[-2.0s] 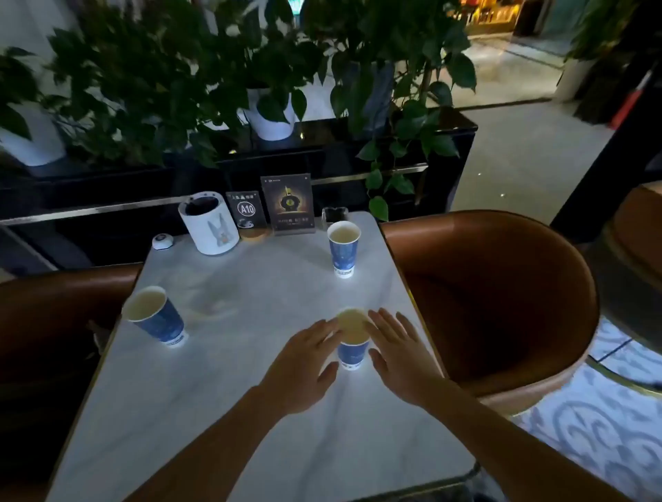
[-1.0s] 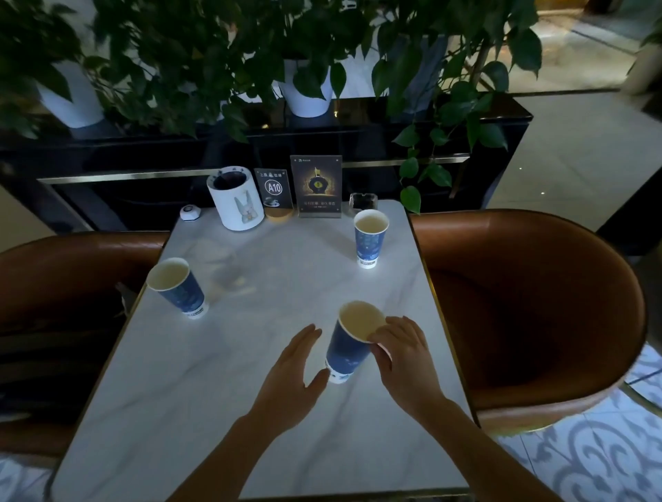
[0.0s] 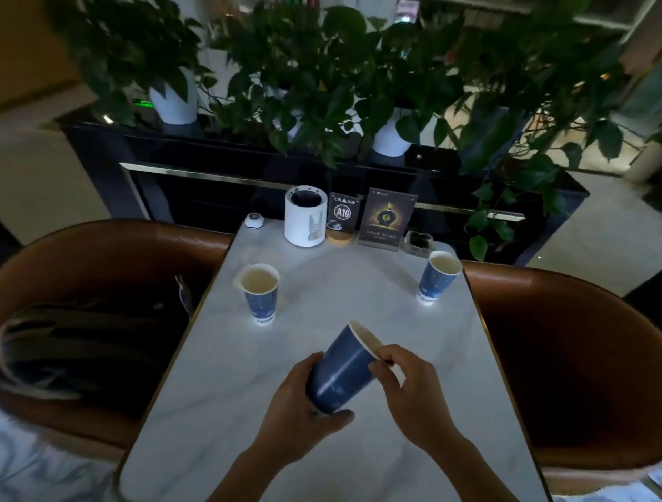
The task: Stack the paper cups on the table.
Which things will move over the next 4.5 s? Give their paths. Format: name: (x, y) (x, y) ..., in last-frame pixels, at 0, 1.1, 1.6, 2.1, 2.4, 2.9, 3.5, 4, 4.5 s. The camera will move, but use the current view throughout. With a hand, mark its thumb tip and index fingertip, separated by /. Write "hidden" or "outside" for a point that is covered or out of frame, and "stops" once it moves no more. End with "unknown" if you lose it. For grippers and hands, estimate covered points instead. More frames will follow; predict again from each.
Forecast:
blue paper cup: (342, 370) (235, 346) (220, 348) (211, 357) (209, 366) (210, 381) (211, 397) (211, 393) (227, 392)
blue paper cup: (261, 294) (261, 294) (261, 294) (257, 294) (258, 291) (267, 300) (245, 341) (230, 358) (251, 366)
left hand: (357, 418)/(326, 355) (247, 374)/(228, 340) (228, 365)/(208, 346) (217, 374)/(198, 354) (216, 381)/(198, 363) (213, 404)/(196, 373) (210, 426)/(197, 381) (209, 424)/(199, 374) (223, 429)/(217, 376)
right hand: (372, 360)/(372, 363) (247, 327)/(251, 336) (247, 301)/(250, 297) (256, 296)/(261, 296) (266, 285)/(272, 289) (283, 284)/(277, 290) (262, 316)/(247, 320) (224, 341)/(226, 353) (227, 335)/(220, 327)

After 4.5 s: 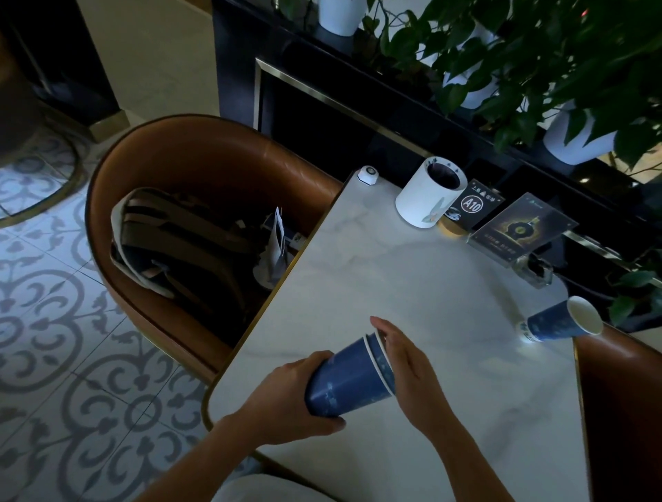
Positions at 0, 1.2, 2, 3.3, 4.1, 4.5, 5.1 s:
blue paper cup: (346, 379) (453, 444) (549, 433) (534, 403) (552, 456) (561, 466) (572, 476)
blue paper cup: (380, 363) (485, 418) (571, 417) (548, 388) (572, 439) (583, 449) (594, 460)
blue paper cup: (560, 321) (560, 321) (560, 321) (569, 351) (593, 417) (581, 429) (581, 440)
left hand: (346, 424)/(340, 357) (445, 475)/(442, 449) (552, 470)/(527, 426) (547, 444)/(523, 398) outside/(540, 446) outside/(546, 452) outside/(558, 463)
right hand: (388, 336)/(371, 316) (517, 392)/(463, 383) (613, 400)/(552, 385) (632, 362)/(626, 353) outside (657, 439)/(653, 425) outside/(651, 430)

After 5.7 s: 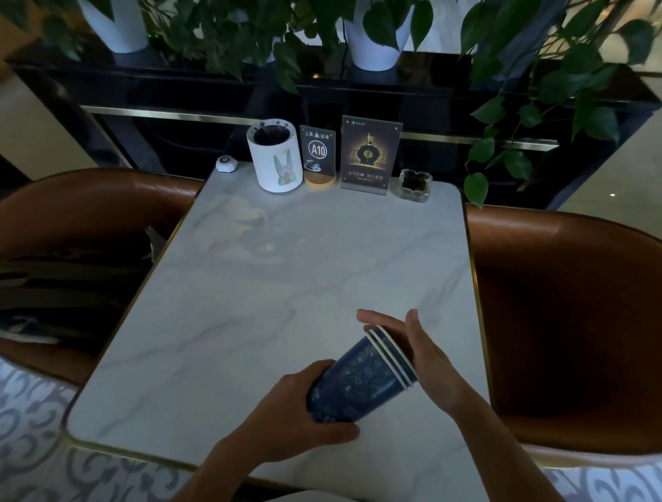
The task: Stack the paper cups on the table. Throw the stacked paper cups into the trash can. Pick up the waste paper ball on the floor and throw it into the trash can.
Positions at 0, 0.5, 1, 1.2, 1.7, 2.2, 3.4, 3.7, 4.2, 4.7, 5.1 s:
blue paper cup: (355, 381) (317, 437) outside outside outside outside outside outside outside stops
blue paper cup: (388, 359) (355, 416) outside outside outside outside outside outside stops
blue paper cup: (396, 355) (353, 426) outside outside outside outside outside outside stops
left hand: (359, 430)/(349, 373) outside/(312, 428) outside outside outside outside outside outside outside outside outside
right hand: (407, 311)/(360, 311) (346, 385)/(315, 364) outside outside outside outside outside outside outside outside outside

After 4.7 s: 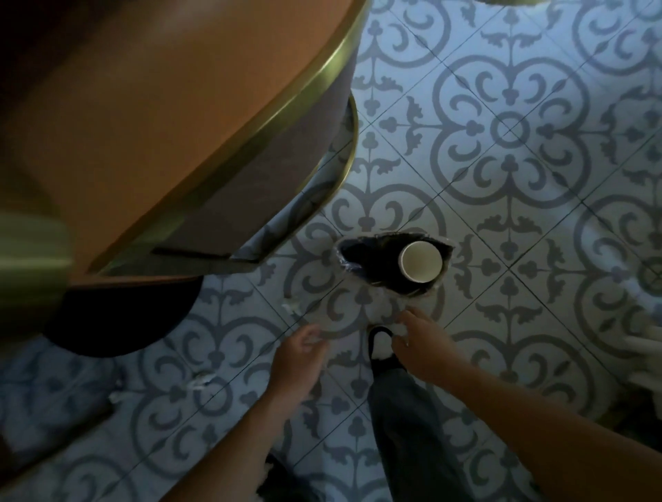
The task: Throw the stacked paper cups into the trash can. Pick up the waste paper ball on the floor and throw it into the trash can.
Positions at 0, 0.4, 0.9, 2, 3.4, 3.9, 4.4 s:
crumpled white paper ball: (200, 382) (200, 382) (200, 382) (200, 382) (202, 385) (215, 398) (213, 396)
left hand: (327, 339)/(325, 325) (205, 440)/(211, 420) outside/(153, 480) (178, 390)/(177, 381) (192, 392)/(191, 388) (191, 387)/(215, 384) (198, 386)/(218, 385)
right hand: (392, 331)/(390, 318) (294, 409)/(295, 383) (240, 436)/(240, 403) (200, 367)/(187, 371) (227, 368)/(201, 379) (230, 372)/(210, 390) (242, 356)/(215, 378)

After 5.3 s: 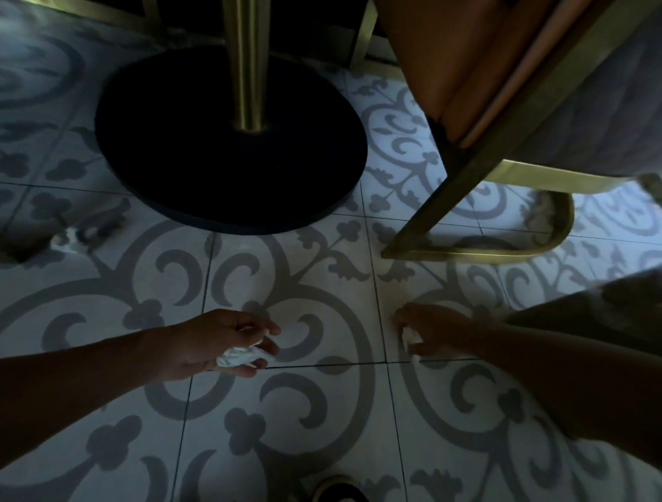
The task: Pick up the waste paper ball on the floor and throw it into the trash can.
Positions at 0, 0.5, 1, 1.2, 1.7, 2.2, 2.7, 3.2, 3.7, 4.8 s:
crumpled white paper ball: (243, 356) (236, 360) (235, 353) (239, 353) (256, 377) (239, 366) (168, 340) (23, 358) outside (147, 293)
crumpled white paper ball: (412, 340) (408, 348) (373, 337) (339, 335) (252, 353) (246, 343) (172, 327) (26, 341) outside (145, 276)
crumpled white paper ball: (70, 241) (70, 241) (70, 241) (70, 241) (70, 241) (70, 241) (70, 241) (70, 241) (64, 241) (215, 217)
left hand: (271, 341)/(278, 335) (259, 340)/(272, 340) (257, 325)/(270, 335) (267, 318)/(273, 336) (256, 297)/(292, 355) (249, 293)/(277, 340) (175, 307)/(189, 319) (16, 330)/(44, 328) outside (115, 240)/(169, 261)
right hand: (408, 350)/(398, 325) (398, 349)/(403, 343) (364, 333)/(368, 333) (332, 330)/(334, 330) (250, 334)/(256, 345) (263, 324)/(259, 321) (226, 308)/(218, 290) (94, 279)/(72, 243) (73, 282)/(60, 239) (203, 224)/(204, 204)

